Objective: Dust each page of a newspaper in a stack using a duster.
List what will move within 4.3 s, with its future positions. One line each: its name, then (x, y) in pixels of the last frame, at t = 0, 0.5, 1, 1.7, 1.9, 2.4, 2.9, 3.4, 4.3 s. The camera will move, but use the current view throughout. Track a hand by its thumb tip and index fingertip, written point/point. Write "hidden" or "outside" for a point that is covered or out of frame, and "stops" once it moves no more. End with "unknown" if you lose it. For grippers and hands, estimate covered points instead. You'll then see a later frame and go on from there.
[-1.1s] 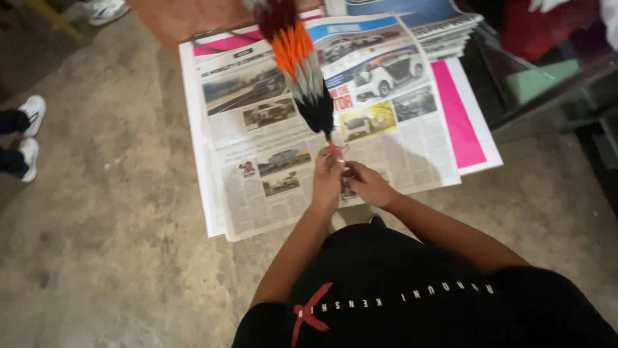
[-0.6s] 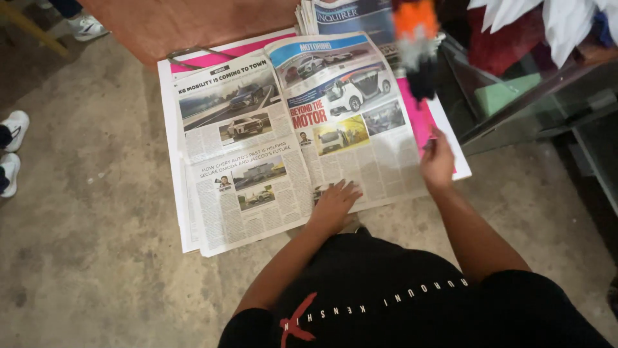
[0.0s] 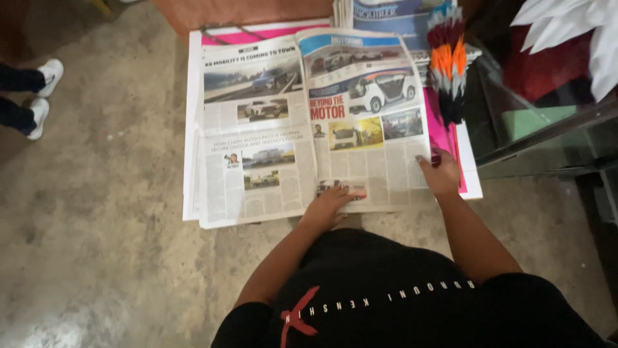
open newspaper with car pictures: (311, 128) (308, 129) (310, 129) (310, 124) (298, 124) (262, 128) (261, 136) (269, 141) (258, 140)
left hand: (343, 217)/(353, 196) (325, 217)/(317, 186) (329, 218)/(323, 187) (342, 212)/(327, 169) (349, 202)/(314, 150) (279, 200)/(250, 172) (258, 195)/(232, 184) (233, 196)/(213, 192) (237, 177)/(232, 169)
right hand: (428, 158)/(437, 149) (424, 145)/(426, 133) (426, 145)/(427, 139) (406, 120)/(412, 109) (346, 123)/(349, 106) (278, 165)/(266, 137) (299, 187)/(302, 146) (333, 191)/(331, 156) (341, 169)/(335, 161)

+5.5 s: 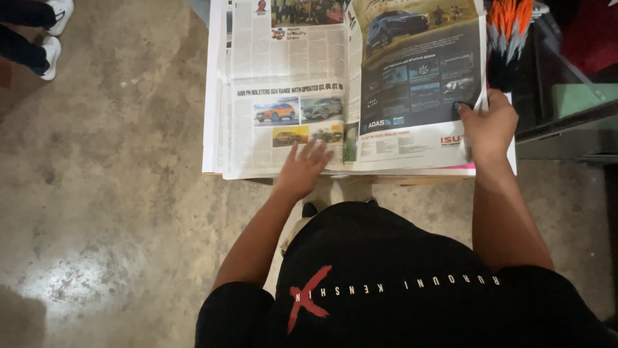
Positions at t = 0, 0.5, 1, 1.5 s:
multicolored duster with red handle: (504, 53) (504, 53) (524, 53) (413, 160)
open newspaper with car pictures: (348, 79) (351, 91) stops
left hand: (314, 170)/(332, 152) (363, 181)/(367, 151) (352, 183)/(369, 160) (354, 185)/(364, 168)
right hand: (461, 107)/(476, 95) (494, 114)/(537, 105) (491, 133)/(492, 122) (433, 231)/(432, 213)

